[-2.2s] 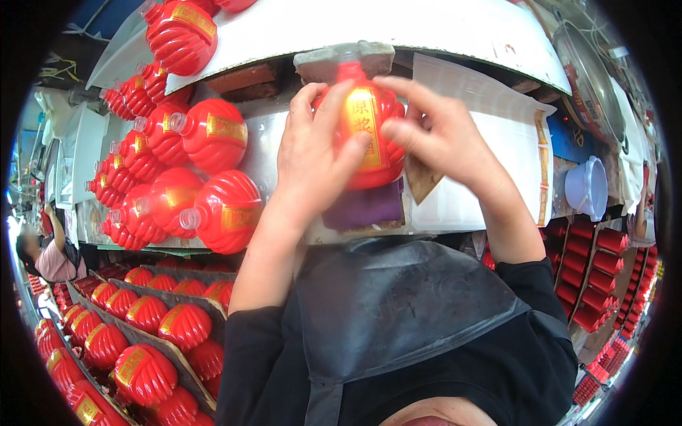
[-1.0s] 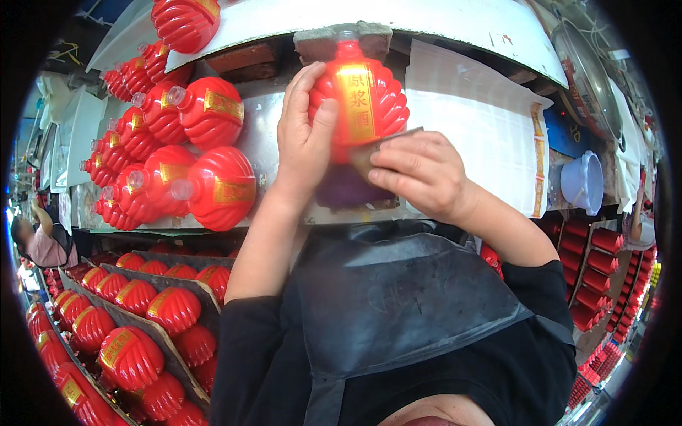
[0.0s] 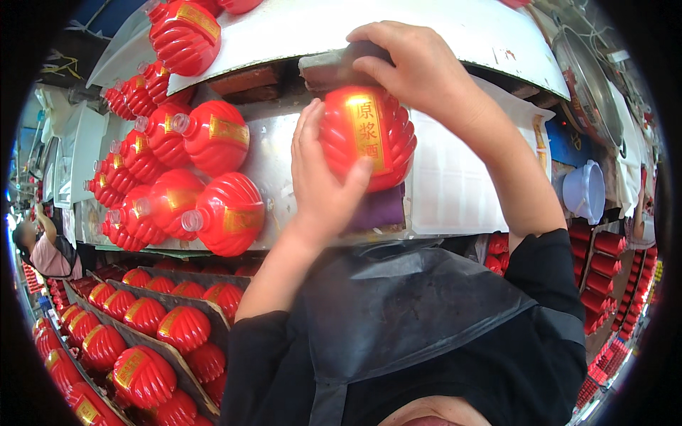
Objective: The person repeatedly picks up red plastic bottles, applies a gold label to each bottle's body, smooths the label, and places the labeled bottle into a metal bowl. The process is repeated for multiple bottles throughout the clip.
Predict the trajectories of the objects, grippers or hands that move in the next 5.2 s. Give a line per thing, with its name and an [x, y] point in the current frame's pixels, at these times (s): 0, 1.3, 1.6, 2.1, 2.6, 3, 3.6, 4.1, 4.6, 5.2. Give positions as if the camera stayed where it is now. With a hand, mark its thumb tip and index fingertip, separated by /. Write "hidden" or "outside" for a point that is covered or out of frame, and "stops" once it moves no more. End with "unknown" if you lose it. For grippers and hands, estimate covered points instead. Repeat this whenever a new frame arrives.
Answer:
red ribbed bottle: [364, 136] [363, 142] [367, 151] [366, 159] [357, 144] [360, 149] [363, 144] outside outside outside
flat brown scraper: [362, 62] [396, 141] [383, 114] [360, 98] [374, 216] [403, 96] [414, 147] [513, 126] [519, 4] [529, 6]
left hand: [365, 161]/[318, 105] [338, 94]/[336, 93] [332, 103]/[337, 95] [331, 102]/[336, 91] [329, 69]/[339, 69] [329, 86]/[333, 79] [334, 76]/[331, 65] outside outside outside
right hand: [356, 57]/[350, 36] [397, 156]/[394, 132] [393, 106]/[379, 74] [379, 100]/[363, 73] [389, 212]/[386, 209] [401, 100]/[401, 74] [422, 155]/[422, 138] [499, 76]/[490, 91] outside outside

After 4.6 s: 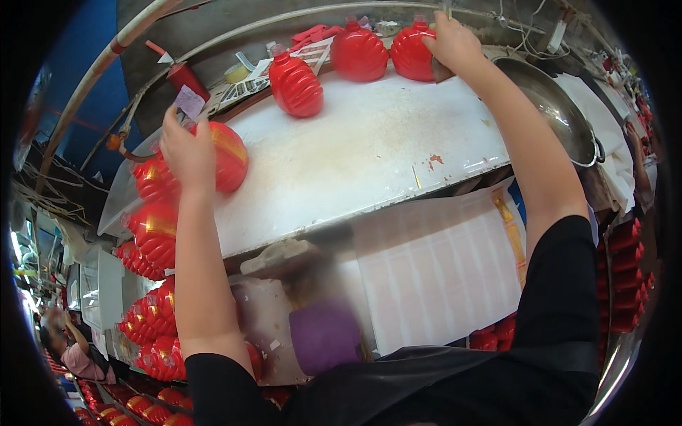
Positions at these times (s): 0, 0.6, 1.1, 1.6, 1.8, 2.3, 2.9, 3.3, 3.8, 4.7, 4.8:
red ribbed bottle: [416, 52] [418, 62] [547, 71] [556, 125] [555, 129] [554, 127] [584, 103] [527, 234] [321, 353] [302, 328] [304, 327]
red ribbed bottle: [295, 85] [296, 88] [392, 113] [460, 131] stops
red ribbed bottle: [358, 54] [358, 54] [358, 54] [358, 54] [355, 54] [350, 56] [385, 131] [400, 149] stops
flat brown scraper: [441, 70] [451, 65] [596, 115] [576, 156] [586, 175] [593, 171] [611, 153] [577, 256] [363, 309] [372, 344] [374, 346]
left hand: [199, 113]/[180, 106] [286, 48]/[274, 48] [389, 65]/[384, 60] [410, 37]/[392, 27] [356, 30]/[329, 17] [342, 25]/[326, 23] [382, 79]/[376, 76] [428, 230]/[424, 162] [337, 325]/[297, 288] [253, 277]/[258, 243] [261, 275]/[262, 243]
right hand: [424, 32]/[436, 21] [428, 38]/[440, 39] [582, 67]/[580, 83] [575, 120]/[579, 126] [571, 142]/[580, 139] [576, 133]/[584, 137] [612, 113]/[608, 117] [564, 182]/[563, 180] [295, 281]/[309, 254] [332, 325]/[343, 269] [335, 326]/[347, 269]

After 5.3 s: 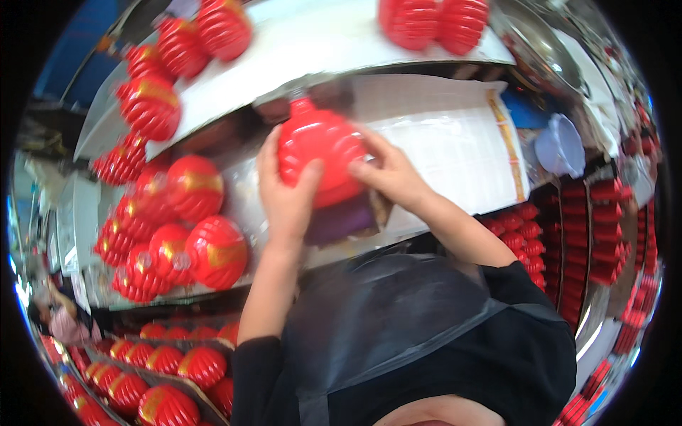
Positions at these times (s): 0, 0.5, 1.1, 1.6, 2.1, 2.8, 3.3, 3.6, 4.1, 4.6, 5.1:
flat brown scraper: [380, 207] [507, 222] [494, 230] [381, 176] [377, 178] [372, 180] [385, 180] [397, 199] [382, 208] [381, 211] [390, 198]
gold label with lettering: [518, 179] [517, 177] [490, 192] [314, 129] [317, 158] stops
left hand: [314, 163]/[277, 131] [294, 174]/[260, 143] [304, 178]/[264, 144] [306, 159]/[268, 122] [308, 144]/[291, 121] [329, 166]/[303, 117] [325, 178]/[278, 121] [322, 187]/[278, 135] [315, 178]/[281, 136] [323, 179]/[282, 136] [289, 173]/[275, 135]
right hand: [351, 165]/[350, 127] [516, 197]/[515, 187] [493, 197]/[491, 195] [356, 136]/[336, 130] [360, 184]/[337, 175] [334, 146]/[316, 115] [335, 153]/[322, 101] [352, 176]/[341, 116] [342, 170]/[340, 111] [336, 176]/[337, 113] [354, 155]/[340, 116]

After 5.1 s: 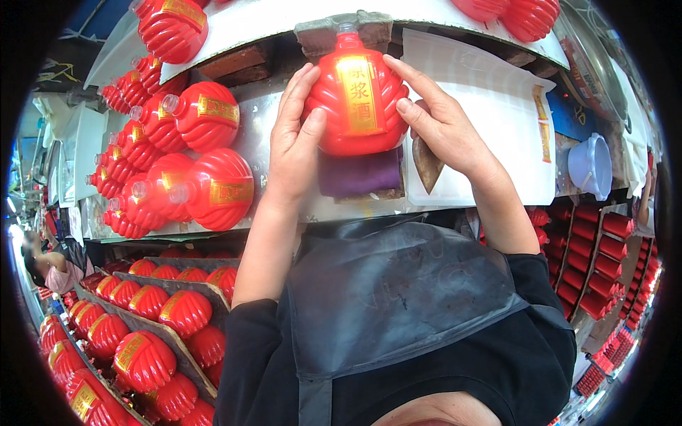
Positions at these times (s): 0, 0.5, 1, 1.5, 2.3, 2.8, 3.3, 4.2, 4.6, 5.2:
flat brown scraper: [426, 162] [415, 171] [419, 155] [416, 156] [349, 83] [390, 134] [411, 112] [408, 162] [388, 81] [349, 37]
left hand: [320, 110]/[311, 68] [352, 122]/[315, 72] [352, 109]/[333, 48] [364, 111]/[348, 54] [341, 97]/[311, 50] [345, 106]/[313, 65] [348, 119]/[311, 76] [356, 123]/[313, 77] [362, 122]/[307, 69] [369, 129]/[316, 71]
right hand: [397, 105]/[387, 63] [376, 119]/[386, 59] [386, 99]/[376, 52] [379, 104]/[370, 59] [379, 92]/[364, 83] [403, 152]/[396, 155] [422, 102]/[417, 78] [380, 126]/[397, 67] [392, 83]/[382, 58] [351, 34]/[338, 16]

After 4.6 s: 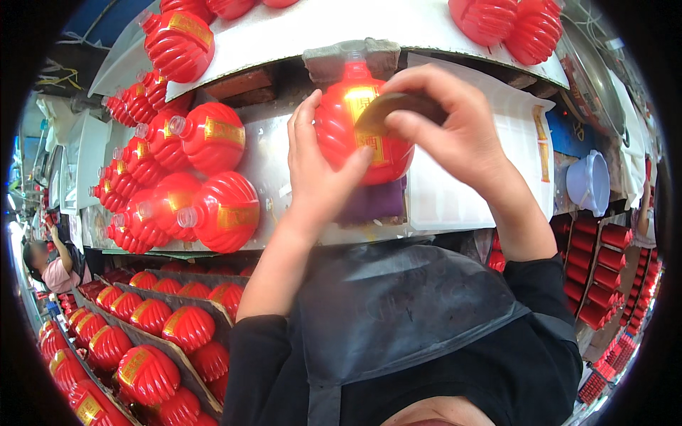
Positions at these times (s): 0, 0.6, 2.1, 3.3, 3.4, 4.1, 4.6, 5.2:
red ribbed bottle: [362, 128] [367, 131] [366, 133] [360, 139] [360, 139] [346, 139] [342, 135] [360, 145]
flat brown scraper: [394, 113] [357, 66] [394, 61] [401, 95] [392, 101] [343, 113] [397, 93] [388, 110]
gold label with lettering: [367, 125] [368, 127] [367, 132] [361, 143] [361, 143] [340, 112] [348, 123] [379, 144]
left hand: [368, 150]/[314, 95] [374, 158]/[323, 98] [373, 125]/[336, 65] [333, 72]/[337, 62] [332, 71]/[337, 63] [303, 78]/[298, 74] [279, 85]/[281, 83] [320, 99]/[306, 87]
right hand: [398, 114]/[389, 89] [358, 62]/[346, 43] [390, 63]/[382, 37] [399, 100]/[397, 74] [393, 101]/[389, 74] [368, 135]/[358, 127] [397, 90]/[399, 72] [396, 102]/[394, 75]

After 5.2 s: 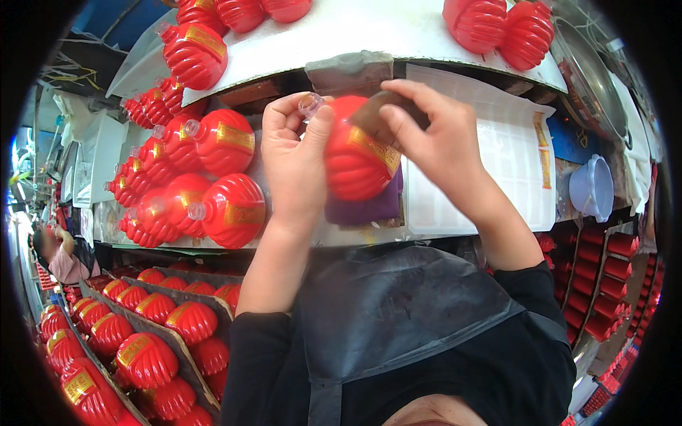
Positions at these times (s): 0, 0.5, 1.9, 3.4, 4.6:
red ribbed bottle: [356, 149] [298, 100] [243, 35] stops
red ribbed bottle: [475, 23] [475, 23] [601, 96] [613, 89] [356, 138]
flat brown scraper: [382, 117] [463, 108] [642, 140] [619, 121] [532, 220]
gold label with lettering: [373, 148] [314, 97] [258, 22] stops
left hand: [319, 107]/[308, 97] [253, 54]/[233, 46] [266, 52]/[269, 34] [341, 143]/[345, 127] [339, 141]/[312, 99]
right hand: [389, 109]/[386, 85] [474, 84]/[461, 75] unknown

